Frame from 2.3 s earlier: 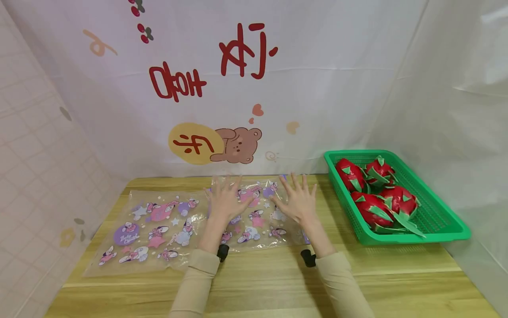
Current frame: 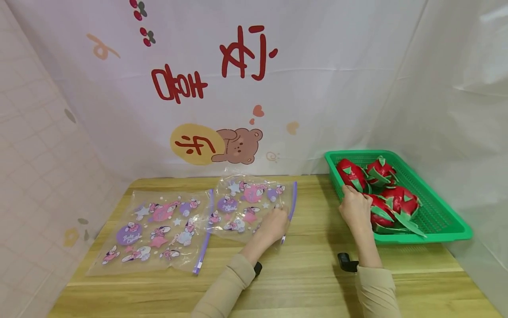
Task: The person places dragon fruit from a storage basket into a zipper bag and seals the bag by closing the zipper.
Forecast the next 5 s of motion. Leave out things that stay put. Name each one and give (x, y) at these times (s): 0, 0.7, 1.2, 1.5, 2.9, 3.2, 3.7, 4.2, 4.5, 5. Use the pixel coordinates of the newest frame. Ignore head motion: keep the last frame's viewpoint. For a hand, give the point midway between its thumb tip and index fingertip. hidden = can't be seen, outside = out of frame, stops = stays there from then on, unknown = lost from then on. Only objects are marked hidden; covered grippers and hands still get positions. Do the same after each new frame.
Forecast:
clear cartoon-print zipper bag: (249, 208) (252, 201) (254, 200) (254, 200) (273, 201) (274, 197) (269, 195) (272, 197) stops
left hand: (287, 219) (286, 214) (286, 214) (285, 213) (280, 222) (270, 211) (270, 204) (267, 201) (260, 199) (267, 201)
right hand: (347, 194) (346, 193) (346, 193) (327, 191) (307, 212) (304, 215) (304, 221) (297, 229) stops

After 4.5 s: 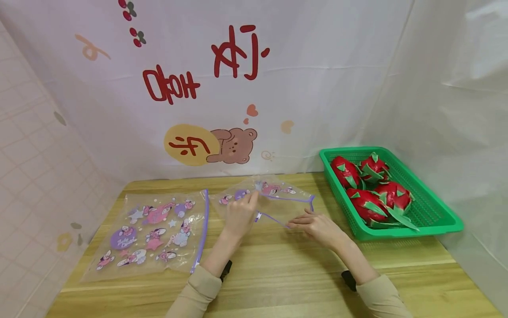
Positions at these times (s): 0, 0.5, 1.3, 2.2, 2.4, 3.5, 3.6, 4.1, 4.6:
red dragon fruit: (369, 207) (369, 207) (369, 207) (369, 207) (369, 207) (365, 206) (365, 206) (363, 198) (361, 181)
right hand: (295, 229) (296, 225) (299, 223) (356, 197) (358, 204) (360, 206) (360, 206) (359, 201) (362, 188)

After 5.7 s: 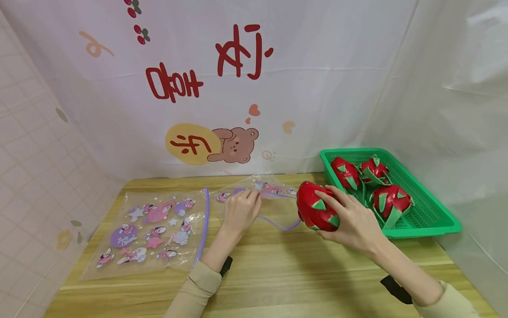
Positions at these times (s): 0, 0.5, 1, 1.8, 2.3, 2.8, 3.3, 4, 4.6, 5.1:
clear cartoon-print zipper bag: (267, 197) (267, 196) (265, 194) (262, 193) (259, 192) stops
red dragon fruit: (318, 207) (303, 222) (296, 220) (290, 217) (284, 221) (282, 222) (281, 218) (279, 216) (279, 214) (277, 211)
left hand: (260, 195) (261, 194) (264, 199) (269, 204) (270, 203) (269, 203) (271, 205) (268, 204) stops
right hand: (318, 215) (303, 230) (297, 225) (290, 218) (283, 227) (281, 233) (283, 227) (283, 224) (285, 225) (285, 221)

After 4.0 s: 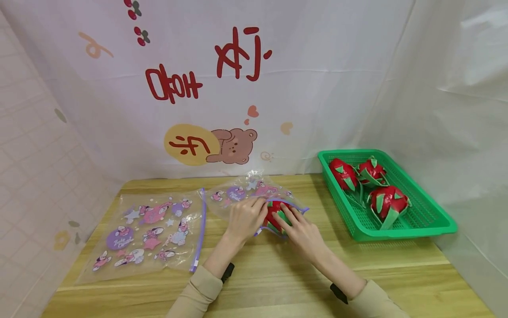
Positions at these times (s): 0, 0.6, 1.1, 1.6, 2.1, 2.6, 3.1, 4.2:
red dragon fruit: (278, 216) (277, 214) (276, 211) (275, 208) (274, 206) (272, 203) (271, 200) (267, 196)
right hand: (281, 224) (283, 226) (284, 221) (284, 219) (286, 216) (284, 214) (281, 219) (285, 211)

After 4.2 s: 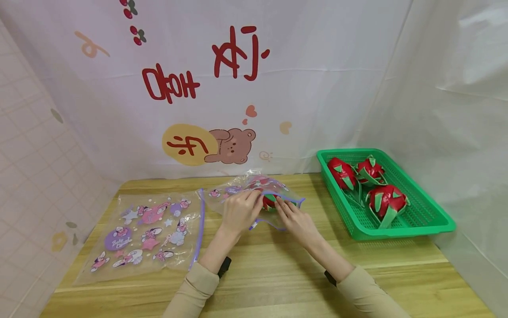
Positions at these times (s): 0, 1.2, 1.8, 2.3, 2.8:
red dragon fruit: (265, 196) (261, 192) (259, 189) (254, 183) (255, 182)
right hand: (283, 211) (277, 208) (274, 206) stops

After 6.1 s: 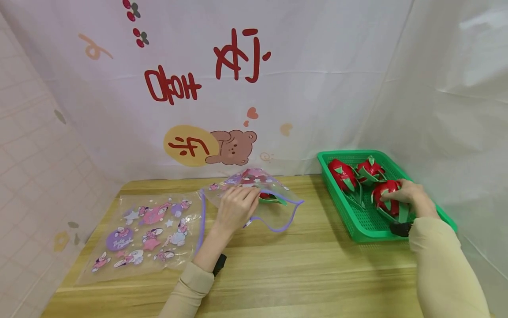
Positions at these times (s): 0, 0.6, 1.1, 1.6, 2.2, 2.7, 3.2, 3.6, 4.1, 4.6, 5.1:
clear cartoon-print zipper bag: (256, 192) (258, 192) (257, 192) (256, 192) (255, 190) (253, 189) (252, 188) (250, 187) (248, 187) (246, 190) (246, 192)
red dragon fruit: (390, 198) (395, 172) (371, 159) (327, 186) (293, 225) (284, 222) (277, 218) (272, 222) (270, 222) stops
left hand: (260, 194) (261, 193) (259, 193) (258, 191) (259, 190) (259, 192) (260, 193) (262, 194) (261, 195) (261, 201) (258, 210)
right hand: (395, 188) (398, 169) (372, 162) (332, 195) (297, 236) (287, 233) (278, 230) (273, 233) (269, 232) stops

